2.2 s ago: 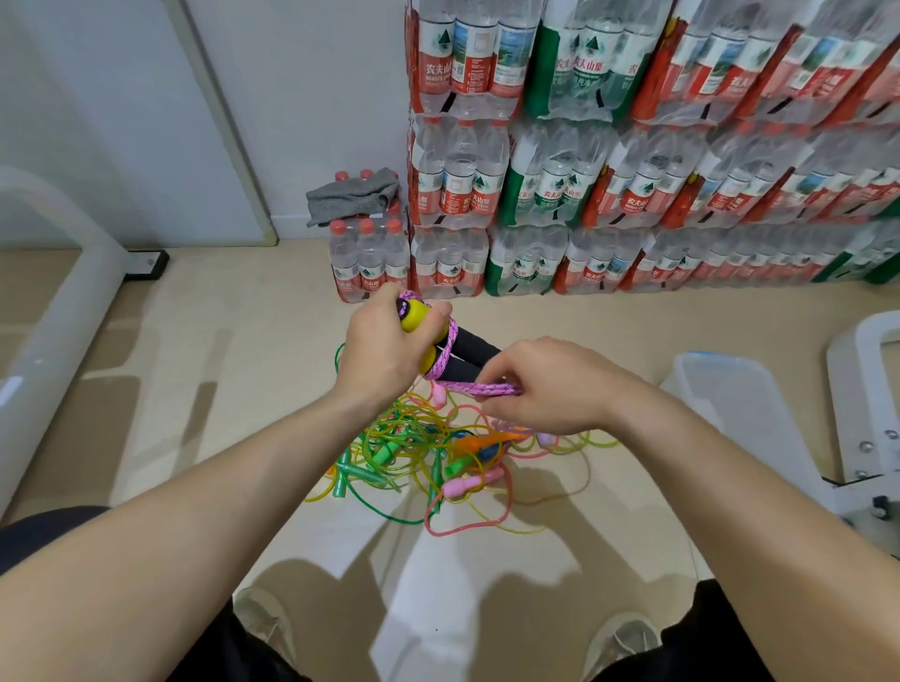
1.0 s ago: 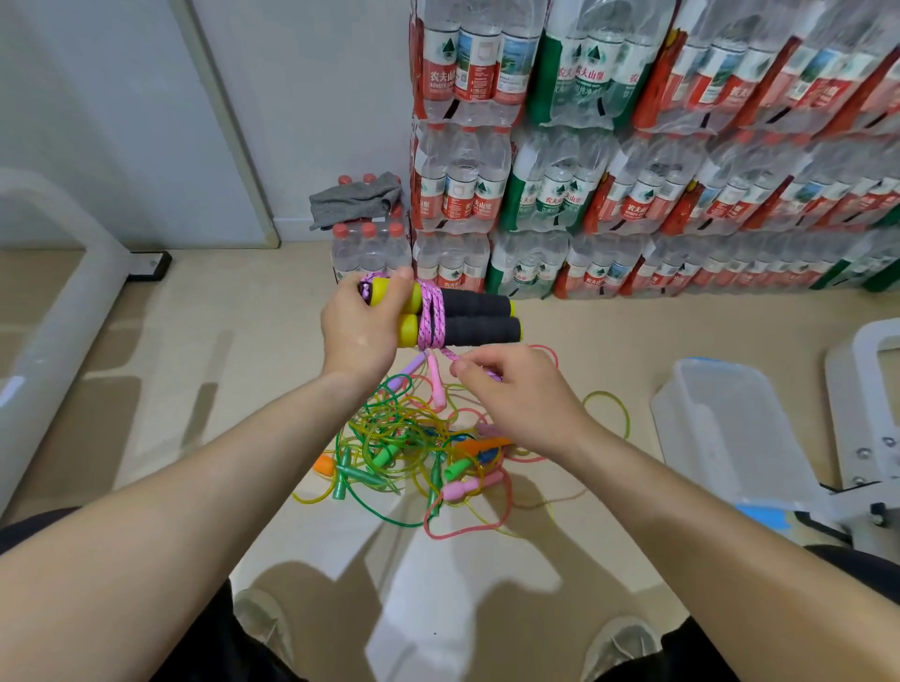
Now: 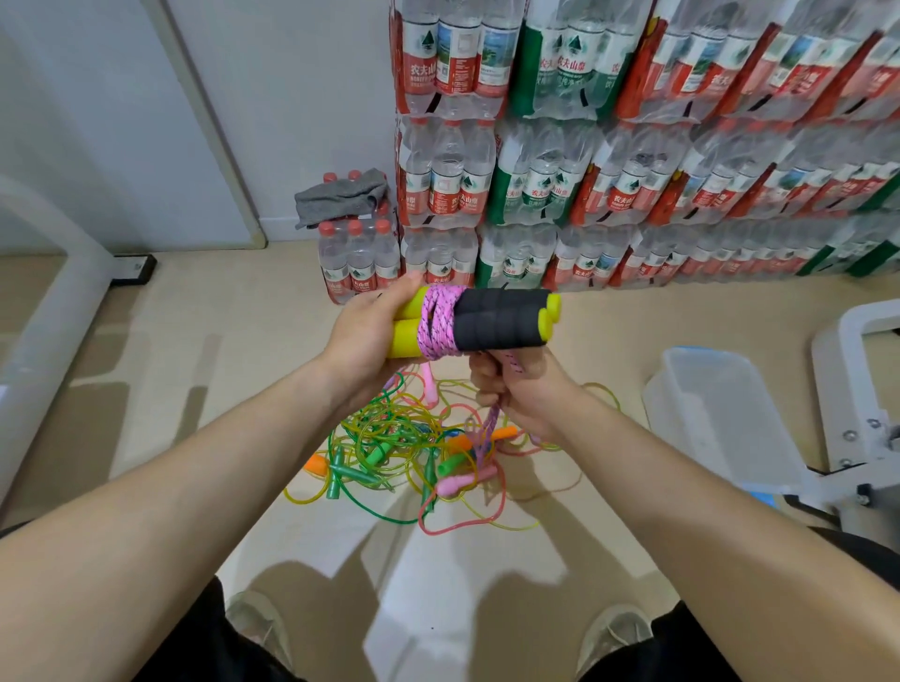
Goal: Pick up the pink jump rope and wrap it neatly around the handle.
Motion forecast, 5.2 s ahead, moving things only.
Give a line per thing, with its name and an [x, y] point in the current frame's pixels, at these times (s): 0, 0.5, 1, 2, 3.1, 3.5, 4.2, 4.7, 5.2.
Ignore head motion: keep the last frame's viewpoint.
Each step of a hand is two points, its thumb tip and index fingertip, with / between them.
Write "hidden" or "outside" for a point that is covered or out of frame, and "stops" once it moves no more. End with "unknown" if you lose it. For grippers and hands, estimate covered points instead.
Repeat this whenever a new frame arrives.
pink jump rope with black and yellow handles: [450, 321] [408, 298] [479, 362] [432, 313] [453, 331] [457, 369] [448, 415] [457, 389] [448, 376]
left hand: [421, 273]/[439, 295] [364, 251]/[361, 285] [462, 299]/[451, 327] [395, 259]/[382, 288] [413, 276]/[411, 301] [473, 341]/[460, 319] [498, 387]/[480, 385] [488, 346]/[476, 367] [457, 329]/[464, 330]
right hand: [478, 347]/[480, 354] [455, 341]/[449, 375] [499, 320]/[509, 328] [477, 340]/[481, 367] [497, 322]/[501, 339] [471, 346]/[484, 352] [485, 342]/[515, 366] [503, 374]/[504, 369] [475, 340]/[480, 359]

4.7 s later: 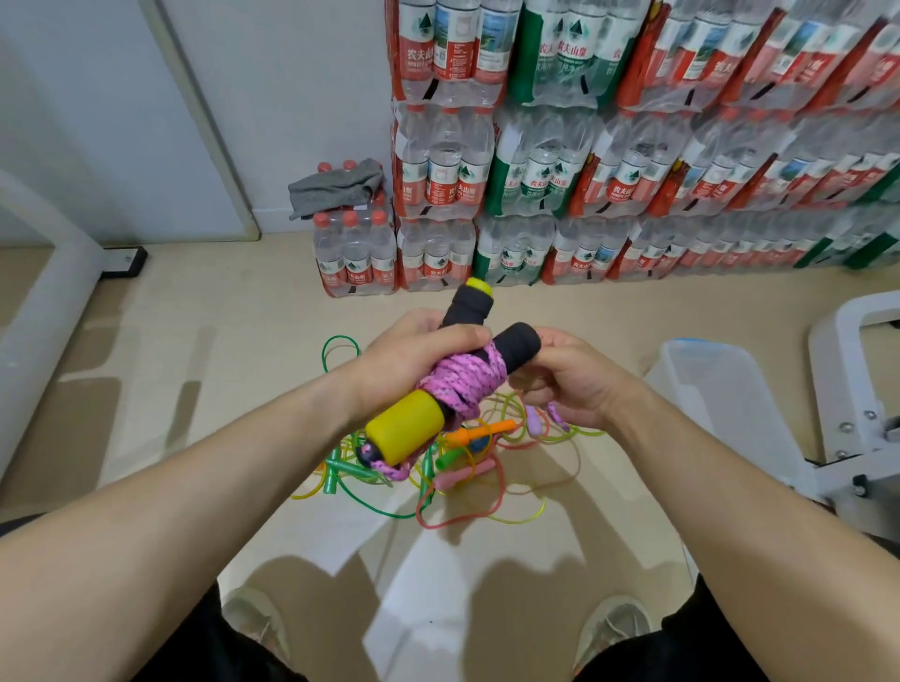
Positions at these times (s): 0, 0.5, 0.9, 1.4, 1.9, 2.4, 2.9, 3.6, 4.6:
pink jump rope with black and yellow handles: [457, 382] [447, 369] [438, 382] [478, 374] [467, 389] [448, 350] [426, 338] [433, 370] [443, 315]
left hand: [488, 338]/[476, 360] [456, 321]/[463, 322] [454, 322]/[457, 331] [489, 355]/[476, 318] [486, 348]/[477, 326] [427, 281]/[442, 319] [416, 294]/[408, 317] [433, 276]/[431, 306] [467, 332]/[439, 286]
right hand: [503, 367]/[505, 362] [475, 333]/[480, 352] [465, 333]/[492, 388] [493, 322]/[467, 339] [479, 333]/[450, 348] [476, 319]/[461, 366] [459, 344]/[466, 369] [437, 393]/[422, 391] [495, 314]/[477, 362]

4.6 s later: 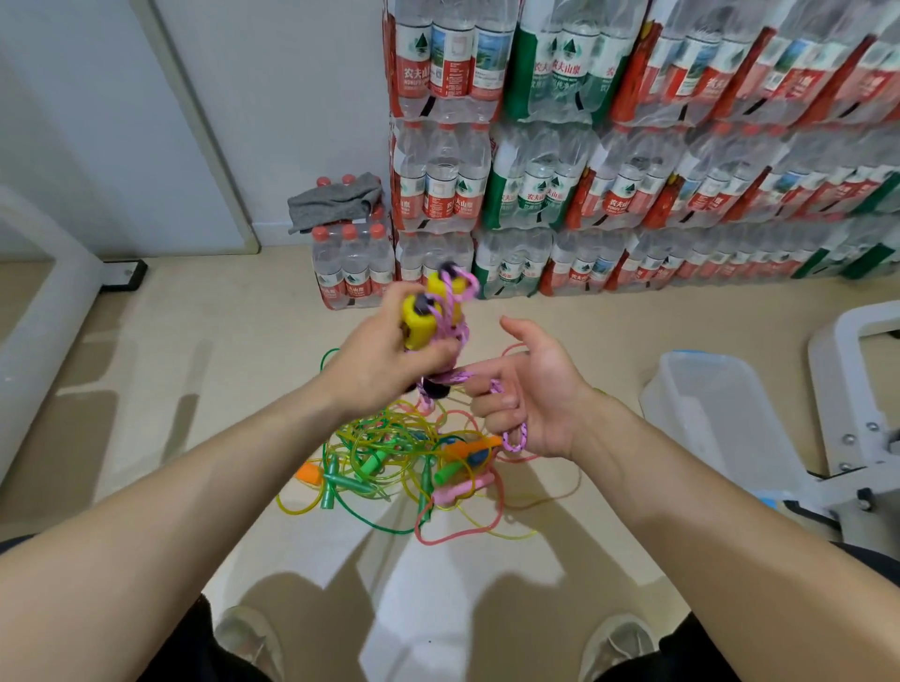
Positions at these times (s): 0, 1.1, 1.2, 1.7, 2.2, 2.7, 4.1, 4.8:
pink jump rope with black and yellow handles: [439, 330] [459, 384] [453, 388] [459, 382] [464, 386] [468, 387] [463, 385] [471, 390]
left hand: [463, 348]/[435, 301] [471, 347]/[450, 320] [470, 345]/[463, 324] [452, 331]/[439, 334] [436, 339]/[429, 337] [449, 351]/[459, 362] [449, 352]/[448, 366] [425, 340]/[434, 354]
right hand: [491, 329]/[473, 377] [491, 314]/[474, 323] [489, 322]/[469, 329] [504, 309]/[460, 336] [478, 323]/[474, 343] [474, 338]/[474, 352] [469, 347]/[464, 345] [452, 338]/[479, 330]

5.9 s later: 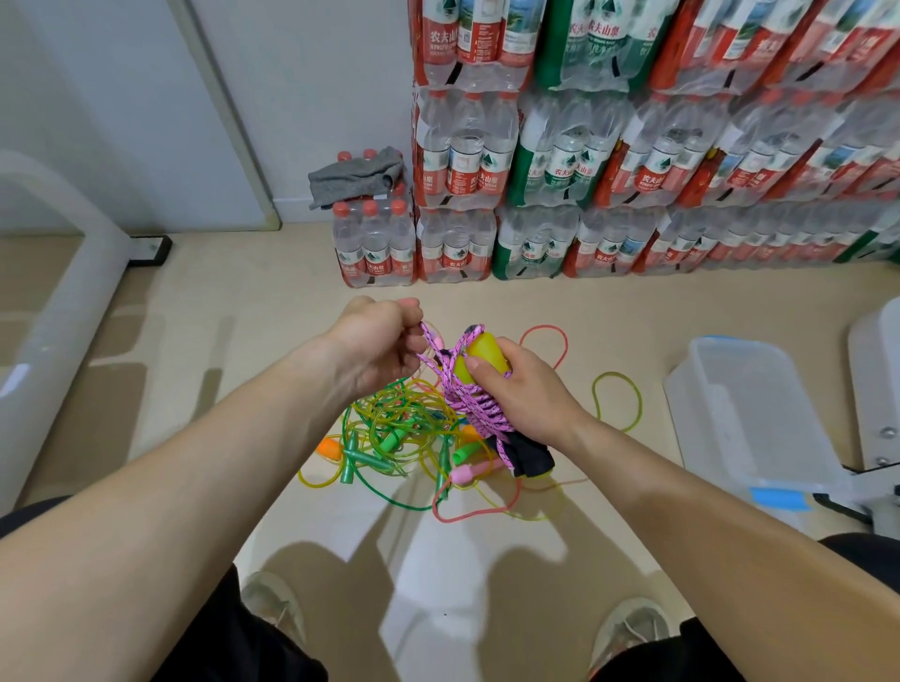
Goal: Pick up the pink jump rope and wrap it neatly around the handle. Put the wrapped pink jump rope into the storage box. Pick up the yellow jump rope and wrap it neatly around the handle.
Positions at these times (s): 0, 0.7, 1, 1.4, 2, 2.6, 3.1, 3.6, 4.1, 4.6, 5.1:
pink jump rope with black and yellow handles: [480, 398] [542, 420] [597, 428] [695, 418] [785, 420] [690, 428] [695, 421] stops
yellow jump rope with orange handles: [404, 419] [404, 419] [404, 419] [404, 419] [404, 419] [404, 419] [404, 419] [404, 419] [447, 425] [510, 385] [529, 366]
green jump rope with bright green handles: [391, 439] [391, 439] [391, 439] [391, 439] [391, 439] [391, 439] [391, 439] [391, 439] [391, 439] [502, 437] [484, 406]
left hand: [415, 324]/[421, 308] [535, 312]/[543, 298] [605, 307]/[602, 296] [696, 374]/[689, 387] [719, 423]/[741, 414] [691, 436]/[708, 420] [584, 423]/[575, 420] [464, 442]/[457, 430] [460, 437]/[458, 433] [518, 404]/[506, 396] [533, 328]/[492, 345]
right hand: [467, 354]/[472, 369] [538, 360]/[515, 399] [586, 363]/[569, 397] [712, 359]/[680, 385] [782, 403]/[807, 410] [673, 424]/[686, 429] [644, 395]/[642, 398] [542, 440]/[529, 427] [517, 432]/[514, 422] [567, 353]/[574, 380] [580, 382]/[572, 354]

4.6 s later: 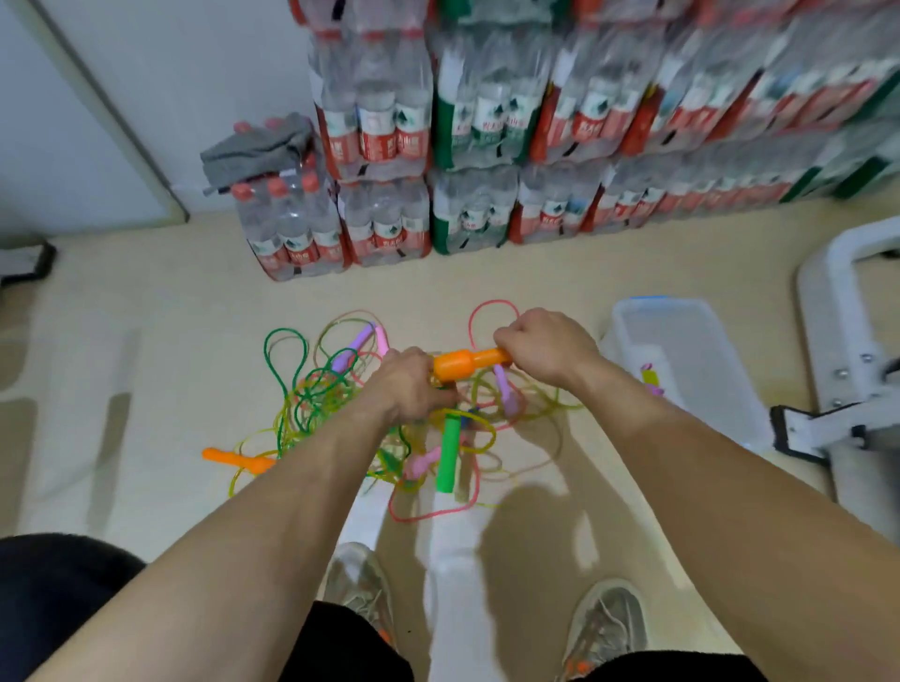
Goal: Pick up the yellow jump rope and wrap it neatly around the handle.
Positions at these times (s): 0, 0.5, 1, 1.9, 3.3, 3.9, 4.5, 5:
yellow jump rope with orange handles: [450, 377] [454, 365] [441, 382] [478, 371] [440, 320] [464, 295] [559, 353] [489, 307]
green jump rope with bright green handles: [443, 439] [391, 420] [377, 416] [433, 376] [416, 386] [425, 388] [302, 293] [322, 489]
left hand: [458, 398]/[446, 390] [444, 319]/[398, 345] [425, 293]/[425, 329] [455, 361]/[458, 362] [408, 240]/[455, 242] [445, 380]/[458, 334] [237, 222]/[244, 230] [467, 406]/[468, 343]
right hand: [503, 336]/[515, 366] [504, 382]/[495, 346] [413, 336]/[413, 343] [463, 332]/[457, 329] [460, 314]/[433, 270] [460, 262]/[455, 268] [585, 295]/[586, 307] [489, 243]/[488, 253]

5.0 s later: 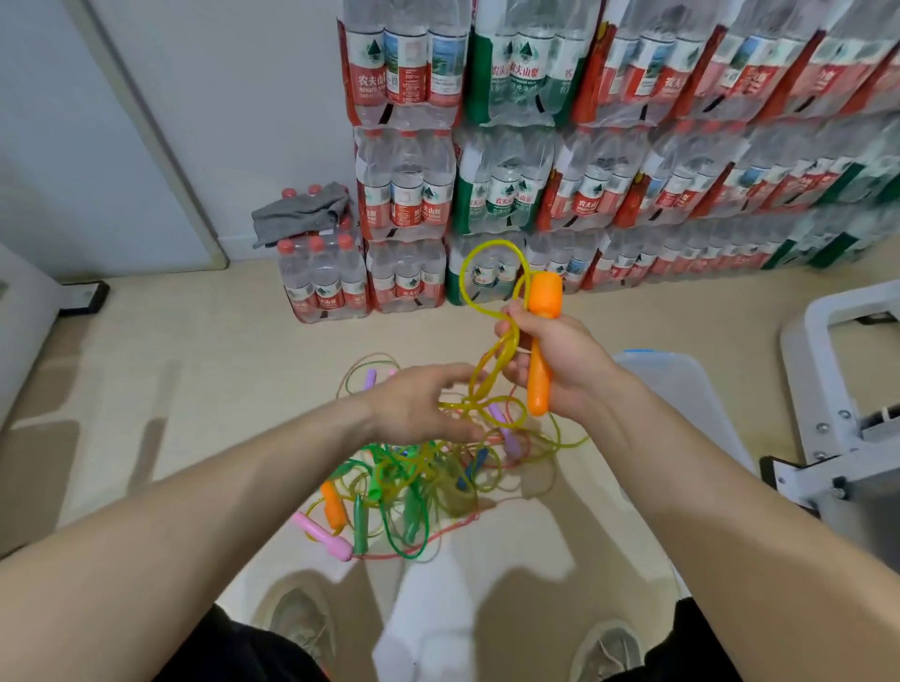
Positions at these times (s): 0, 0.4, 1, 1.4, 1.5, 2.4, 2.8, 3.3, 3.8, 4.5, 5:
yellow jump rope with orange handles: [502, 354] [549, 332] [569, 354] [491, 336] [478, 327] [478, 335] [517, 304] [465, 311] [467, 305] [540, 287] [503, 297]
green jump rope with bright green handles: [390, 485] [390, 485] [390, 485] [390, 485] [390, 485] [390, 485] [390, 485] [390, 485] [390, 485] [382, 419] [377, 432]
left hand: [483, 436]/[483, 384] [424, 394]/[415, 415] [400, 371]/[379, 372] [507, 357]/[503, 344] [478, 335]/[489, 344] [464, 271]/[455, 285] [443, 400]/[441, 385] [399, 289]/[412, 288] [412, 265]/[422, 214] [356, 336]/[351, 365] [326, 377]/[321, 364]
right hand: [505, 304]/[504, 312] [586, 264]/[585, 275] [583, 301]/[580, 308] [514, 302]/[501, 307] [520, 304]/[502, 315] [470, 298]/[465, 307] [561, 240]/[558, 246] [517, 300]/[515, 302] [439, 302]/[452, 312] [552, 269]/[562, 291] [508, 280]/[513, 284]

